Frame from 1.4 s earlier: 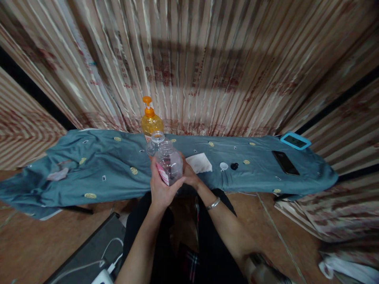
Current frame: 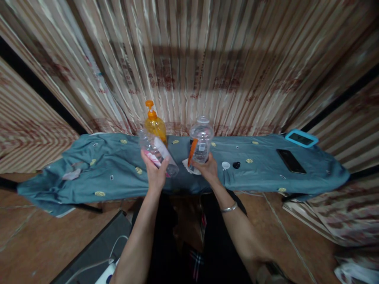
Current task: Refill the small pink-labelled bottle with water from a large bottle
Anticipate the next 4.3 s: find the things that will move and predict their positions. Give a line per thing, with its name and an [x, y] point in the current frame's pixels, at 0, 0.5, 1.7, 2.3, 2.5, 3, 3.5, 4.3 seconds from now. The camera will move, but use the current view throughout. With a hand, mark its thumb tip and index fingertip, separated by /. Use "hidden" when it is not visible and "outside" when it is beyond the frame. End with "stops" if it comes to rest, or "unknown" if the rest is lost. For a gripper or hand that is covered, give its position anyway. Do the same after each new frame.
small clear bottle with pink label: [179, 155] [203, 148] [215, 144] [201, 143] [203, 142] [206, 144] [206, 146] [203, 150]
large clear bottle with orange label: [201, 144] [233, 146] [248, 144] [239, 143] [235, 143] [231, 143] [227, 142] [231, 143]
right hand: [196, 157]/[200, 156] [223, 158]/[227, 156] [233, 156]/[237, 155] [225, 154]/[228, 154] [221, 154]/[225, 153] [220, 154]/[223, 153] [216, 154]/[221, 153] [220, 154]/[224, 154]

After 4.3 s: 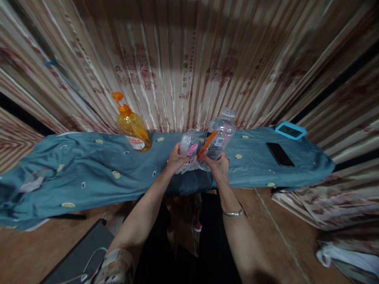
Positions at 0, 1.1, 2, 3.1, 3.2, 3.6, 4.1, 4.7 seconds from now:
large clear bottle with orange label: [217, 141] [205, 155] [210, 163] [214, 168] [214, 168] [216, 168] [224, 175] [224, 176]
left hand: [191, 158]/[186, 145] [215, 178]/[206, 154] [218, 174]/[211, 152] [191, 149]/[185, 138] [191, 150]/[185, 138] [189, 152]/[184, 140] [193, 155]/[190, 141] [195, 157]/[191, 144]
right hand: [207, 153]/[212, 152] [192, 184]/[201, 168] [225, 183]/[214, 181] [231, 180]/[221, 177] [231, 179]/[221, 176] [233, 179]/[223, 176] [242, 187]/[229, 184] [244, 193]/[230, 188]

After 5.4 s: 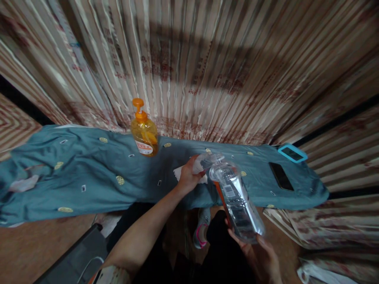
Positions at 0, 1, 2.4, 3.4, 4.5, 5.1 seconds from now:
right hand: [260, 233]/[243, 214] [258, 239]/[246, 216] [256, 239]/[244, 221] [256, 240]/[244, 220] [259, 241]/[246, 223] [259, 241]/[247, 223]

